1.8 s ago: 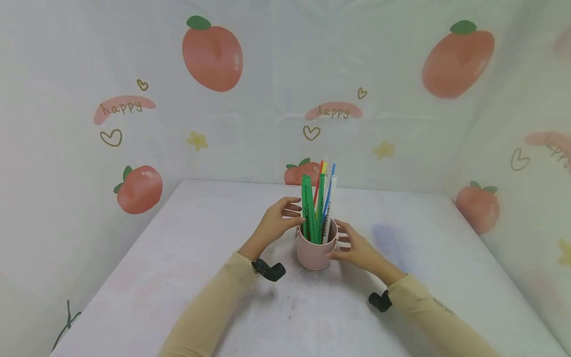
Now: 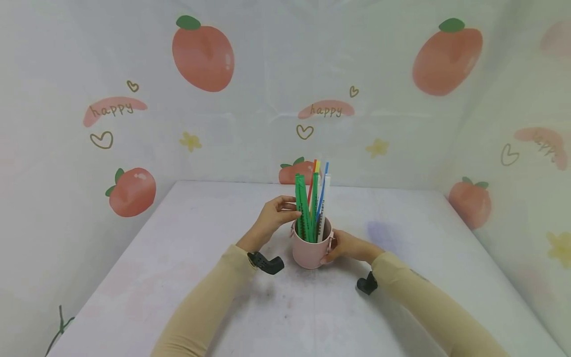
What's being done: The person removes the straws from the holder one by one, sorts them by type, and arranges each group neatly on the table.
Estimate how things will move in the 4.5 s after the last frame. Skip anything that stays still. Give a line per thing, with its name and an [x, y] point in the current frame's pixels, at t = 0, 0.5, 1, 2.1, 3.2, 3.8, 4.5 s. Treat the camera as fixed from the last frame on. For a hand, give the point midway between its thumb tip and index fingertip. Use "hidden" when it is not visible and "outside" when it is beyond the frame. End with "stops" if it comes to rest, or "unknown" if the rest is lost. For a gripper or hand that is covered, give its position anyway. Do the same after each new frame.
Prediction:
green wrapped straw: [299, 208] [299, 208] [299, 208] [299, 208] [299, 208] [299, 206] [287, 183]
left hand: [297, 208] [296, 208] [297, 209] [297, 210] [296, 209] [296, 208] [283, 174]

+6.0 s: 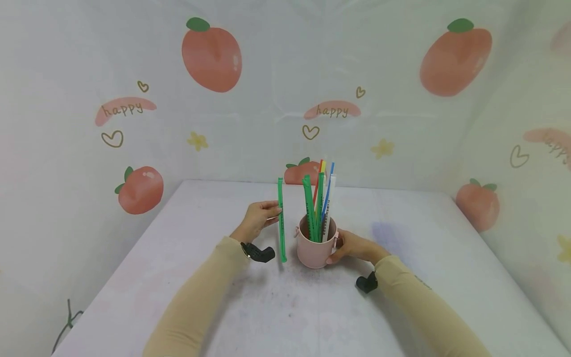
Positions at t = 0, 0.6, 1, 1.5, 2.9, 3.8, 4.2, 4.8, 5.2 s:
green wrapped straw: [281, 220] [282, 234] [281, 238] stops
left hand: [278, 207] [279, 220] [279, 225] [280, 228] [280, 230] [280, 230] [280, 229] stops

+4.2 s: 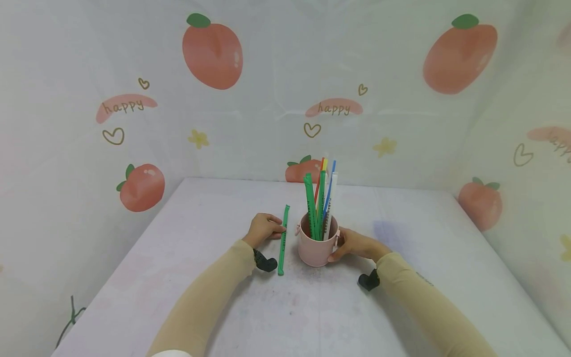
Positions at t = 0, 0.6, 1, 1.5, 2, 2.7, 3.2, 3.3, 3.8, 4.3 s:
left hand: [281, 227] [280, 227] [280, 223] [287, 198] [301, 198] [307, 207] stops

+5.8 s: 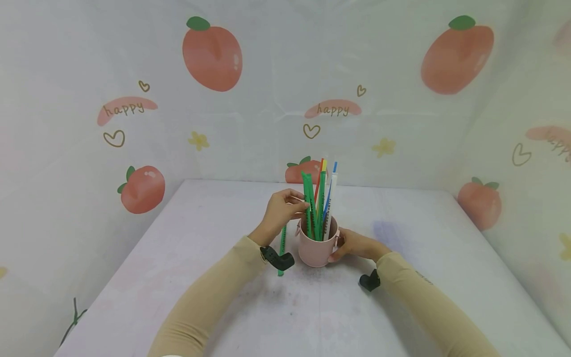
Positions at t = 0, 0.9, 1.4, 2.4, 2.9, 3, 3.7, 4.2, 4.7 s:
green wrapped straw: [308, 206] [306, 202] [302, 199] [293, 186] [284, 188] [283, 189] [278, 207] [275, 217] [275, 225]
left hand: [304, 202] [302, 193] [297, 186] [281, 168] [274, 169] [273, 171] [272, 189] [270, 198] [272, 206]

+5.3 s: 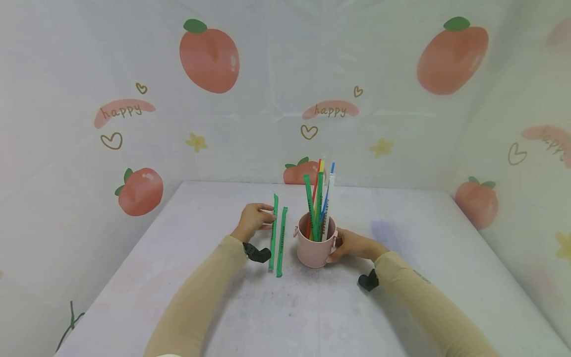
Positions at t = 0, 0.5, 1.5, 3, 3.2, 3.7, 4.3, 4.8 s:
left hand: [272, 214] [271, 219] [273, 224] stops

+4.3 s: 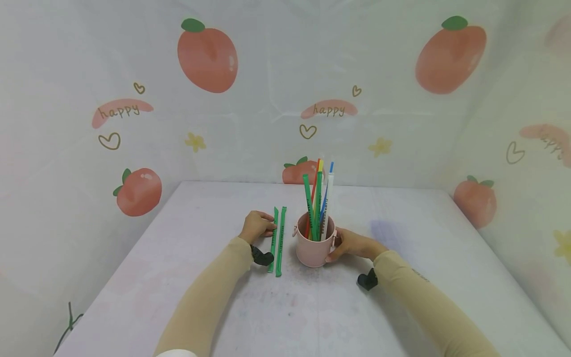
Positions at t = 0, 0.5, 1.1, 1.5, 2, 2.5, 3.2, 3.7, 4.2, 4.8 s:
left hand: [272, 225] [272, 224] [270, 218] [277, 203] [296, 199] [303, 201] stops

